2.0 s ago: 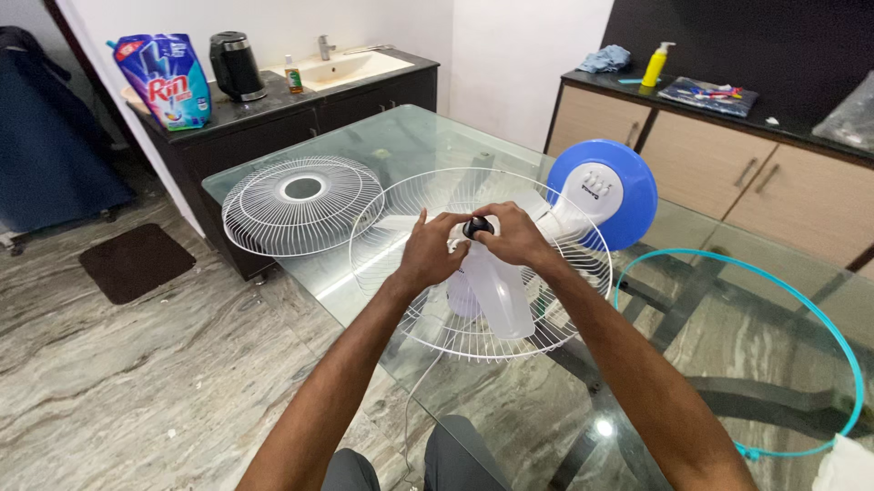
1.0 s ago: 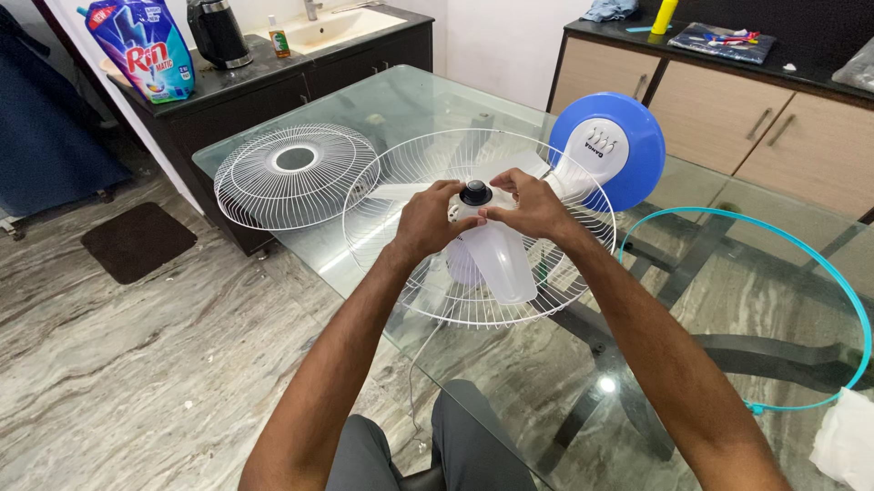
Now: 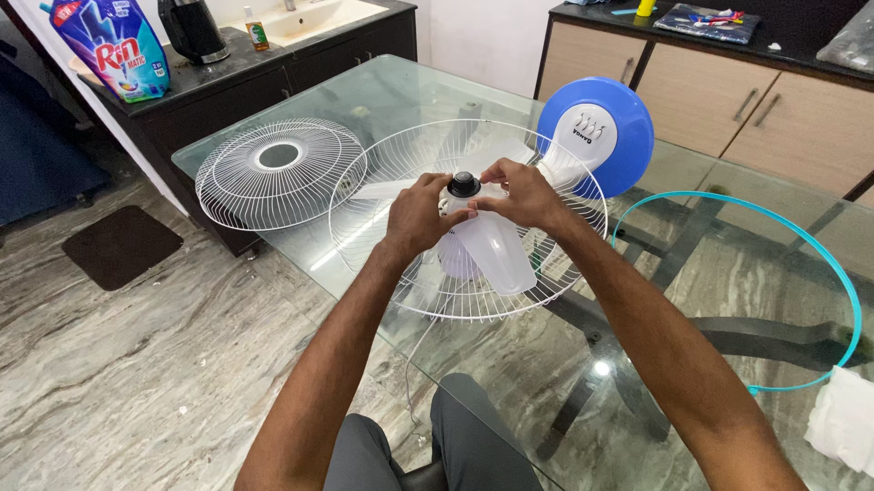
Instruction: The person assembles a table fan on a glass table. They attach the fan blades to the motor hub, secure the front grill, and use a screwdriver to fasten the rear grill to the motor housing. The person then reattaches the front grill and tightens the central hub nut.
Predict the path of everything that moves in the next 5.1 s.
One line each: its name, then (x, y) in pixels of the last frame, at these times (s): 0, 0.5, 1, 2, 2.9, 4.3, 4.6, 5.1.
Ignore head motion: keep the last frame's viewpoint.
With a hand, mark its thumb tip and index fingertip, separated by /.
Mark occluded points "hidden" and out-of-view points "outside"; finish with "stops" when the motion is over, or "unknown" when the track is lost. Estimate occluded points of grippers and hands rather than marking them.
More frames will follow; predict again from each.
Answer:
left hand: (476, 218)/(449, 179) (477, 219)/(441, 186) (479, 219)/(446, 185) (473, 222)/(442, 181) (476, 222)/(444, 176) (472, 220)/(445, 179) (460, 205)/(427, 173) (434, 196)/(410, 218)
right hand: (473, 209)/(489, 179) (476, 208)/(492, 172) (480, 212)/(482, 178) (463, 186)/(465, 175) (451, 190)/(473, 178) (456, 188)/(472, 174) (456, 195)/(479, 159) (490, 242)/(506, 161)

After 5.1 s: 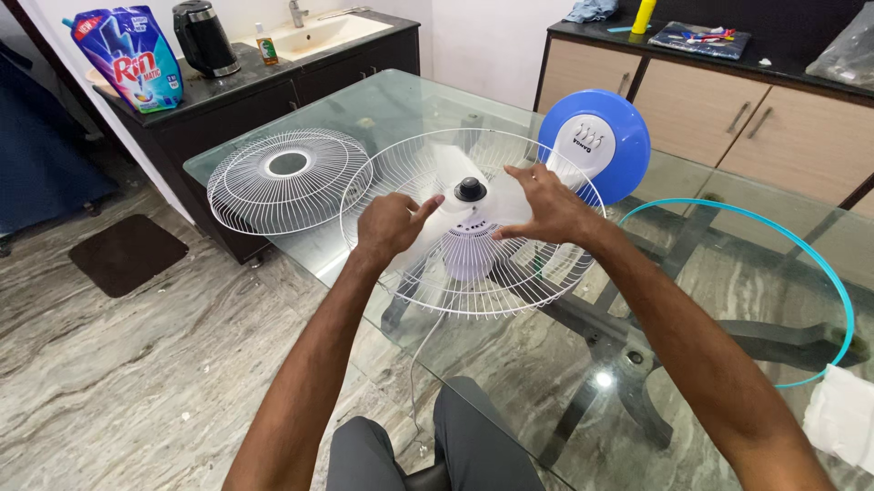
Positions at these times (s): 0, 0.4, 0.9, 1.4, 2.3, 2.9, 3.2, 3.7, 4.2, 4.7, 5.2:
left hand: (442, 202)/(418, 224) (466, 214)/(450, 237) (433, 201)/(408, 191) (430, 186)/(412, 203) (431, 207)/(413, 203) (451, 208)/(439, 210) (449, 205)/(439, 193) (473, 224)/(451, 189) (471, 228)/(456, 190) (470, 231)/(457, 188) (468, 236)/(456, 191)
right hand: (496, 245)/(511, 169) (477, 228)/(492, 178) (524, 228)/(535, 170) (487, 253)/(503, 183) (491, 204)/(496, 174) (476, 199)/(482, 174) (464, 190)/(481, 174) (460, 195)/(477, 182) (463, 199)/(474, 186) (468, 199)/(470, 184) (460, 192)/(484, 186)

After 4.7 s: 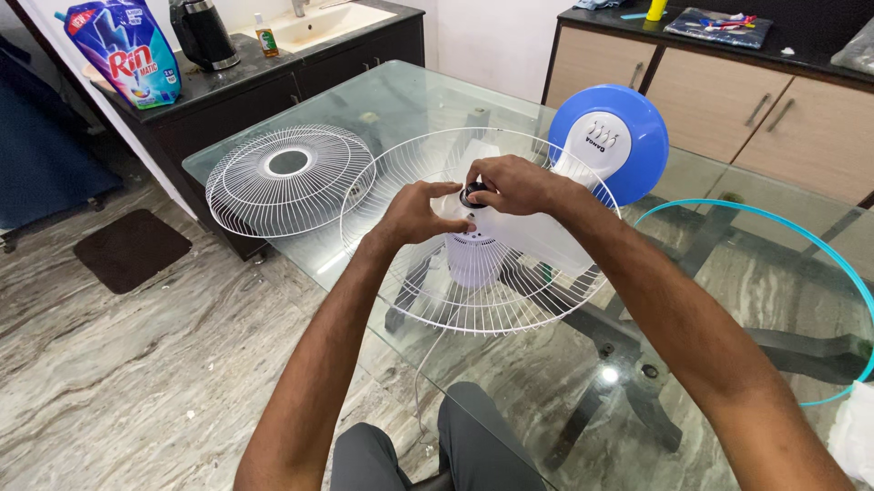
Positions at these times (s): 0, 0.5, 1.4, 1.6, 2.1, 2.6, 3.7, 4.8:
translucent white fan blades: (475, 210) (472, 210) (471, 206) (471, 206) (469, 201) (471, 199) (492, 201) (500, 203)
black hub nut: (475, 194) (471, 193) (470, 190) (470, 190) (470, 188) (472, 187) (497, 189) (505, 193)
left hand: (472, 234)/(459, 188) (470, 239)/(457, 191) (468, 235)/(453, 188) (474, 232)/(452, 187) (397, 211)/(353, 180) (376, 215)/(349, 212) (377, 216)/(349, 220) (339, 256)/(301, 250)
right hand: (470, 201)/(472, 185) (462, 193)/(487, 186) (462, 196)/(479, 181) (468, 213)/(477, 175) (593, 199)/(632, 177) (598, 218)/(582, 212) (498, 240)/(519, 184) (510, 255)/(527, 185)

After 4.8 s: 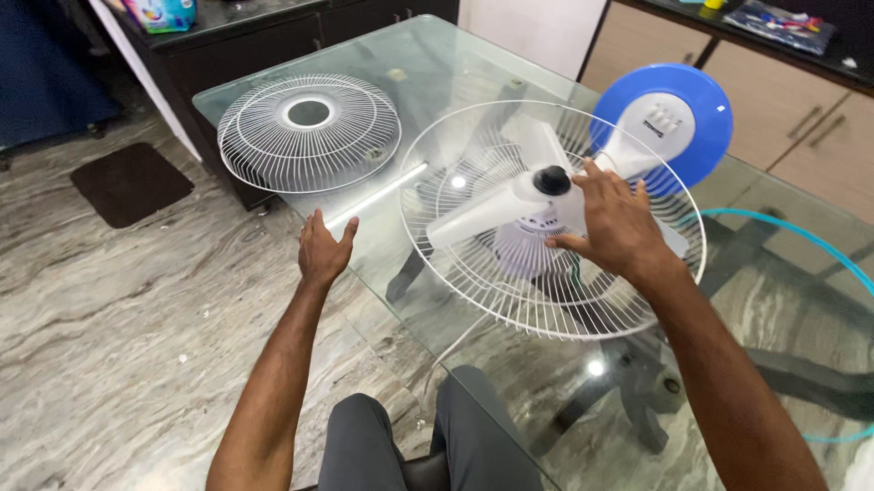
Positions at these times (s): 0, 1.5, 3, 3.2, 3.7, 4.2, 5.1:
white table fan with blue base: (580, 202) (577, 197) (574, 192) (564, 186) (554, 184) (562, 188) (554, 191)
translucent white fan blades: (545, 191) (548, 187) (502, 196) (490, 189) (477, 186) (487, 186) (478, 189)
black hub nut: (552, 180) (555, 177) (502, 194) (490, 187) (474, 184) (485, 184) (477, 188)
left hand: (355, 223)/(314, 211) (345, 239)/(321, 185) (413, 95)/(413, 89) (450, 107)/(399, 62) (476, 158)/(417, 88) (515, 190)/(481, 133) (534, 255)/(499, 192)
right hand: (547, 249)/(578, 175) (553, 251)/(579, 173) (566, 262)/(604, 271) (547, 265)/(591, 272) (593, 253)/(587, 254) (583, 258)/(585, 260) (622, 195)/(638, 152)

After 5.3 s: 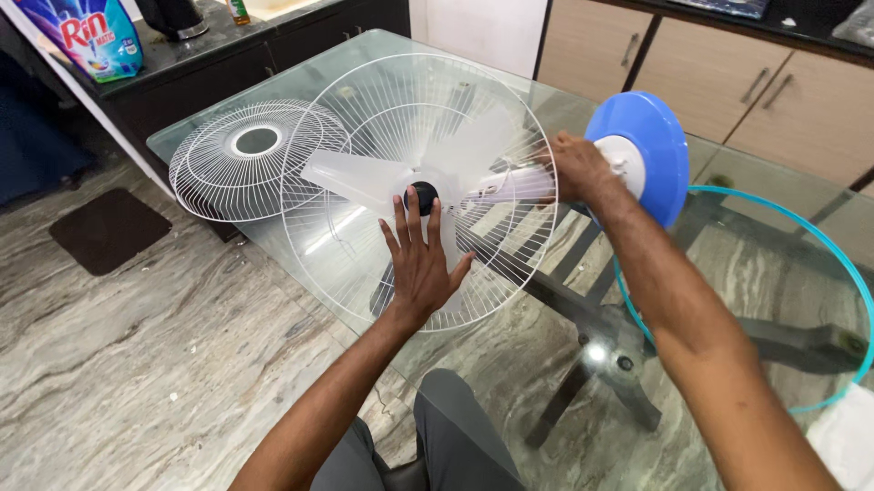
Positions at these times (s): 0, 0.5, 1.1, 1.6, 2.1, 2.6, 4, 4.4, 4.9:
white table fan with blue base: (492, 188) (493, 188) (518, 168) (526, 158) (520, 156) (527, 154) (520, 198) stops
translucent white fan blades: (422, 195) (424, 196) (433, 183) (432, 197) (429, 201) (438, 198) (447, 247) (452, 262) (452, 257)
black hub nut: (422, 198) (424, 201) (431, 188) (429, 209) (428, 218) (437, 212) hidden hidden hidden
left hand: (476, 256)/(432, 200) (479, 256)/(435, 202) (480, 245)/(434, 193) (471, 252)/(456, 212) (453, 250)/(453, 229) (468, 262)/(464, 216) (451, 257)/(447, 243) (503, 324)/(486, 283) (539, 266)/(533, 250)
right hand: (537, 205)/(528, 163) (528, 203)/(533, 170) (564, 171)/(581, 147) (578, 151)/(599, 135) (586, 143)/(606, 130) (596, 145)/(608, 133) (569, 195)/(574, 173) (581, 195)/(571, 171) (583, 217)/(582, 183)

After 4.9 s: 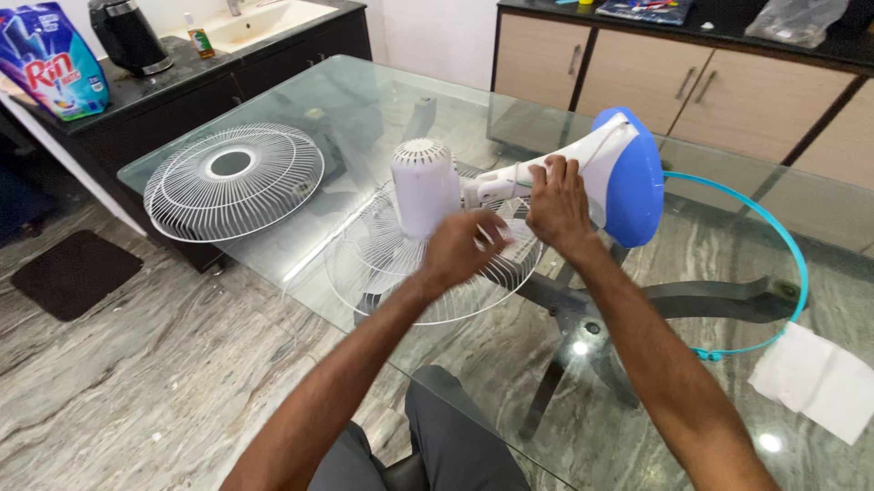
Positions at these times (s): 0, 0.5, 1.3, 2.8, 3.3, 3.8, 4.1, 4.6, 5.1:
small screwdriver: hidden (525, 212) (491, 202) (493, 204) (491, 202) (492, 204) (495, 206) (497, 202) (486, 200)
left hand: (507, 245)/(500, 231) (466, 204)/(474, 168) (460, 197)/(476, 178) (503, 195)/(490, 185) (502, 196)/(485, 182) (503, 195)/(485, 182) (502, 193)/(484, 182) (499, 192)/(482, 179) (493, 191)/(483, 178)
right hand: (541, 200)/(536, 169) (523, 228)/(531, 213) (493, 216)/(497, 197) (494, 222)/(499, 207) (488, 216)/(498, 205) (488, 210)/(500, 208) (489, 208)/(500, 209) (491, 217)/(494, 199) (487, 212)/(502, 184)

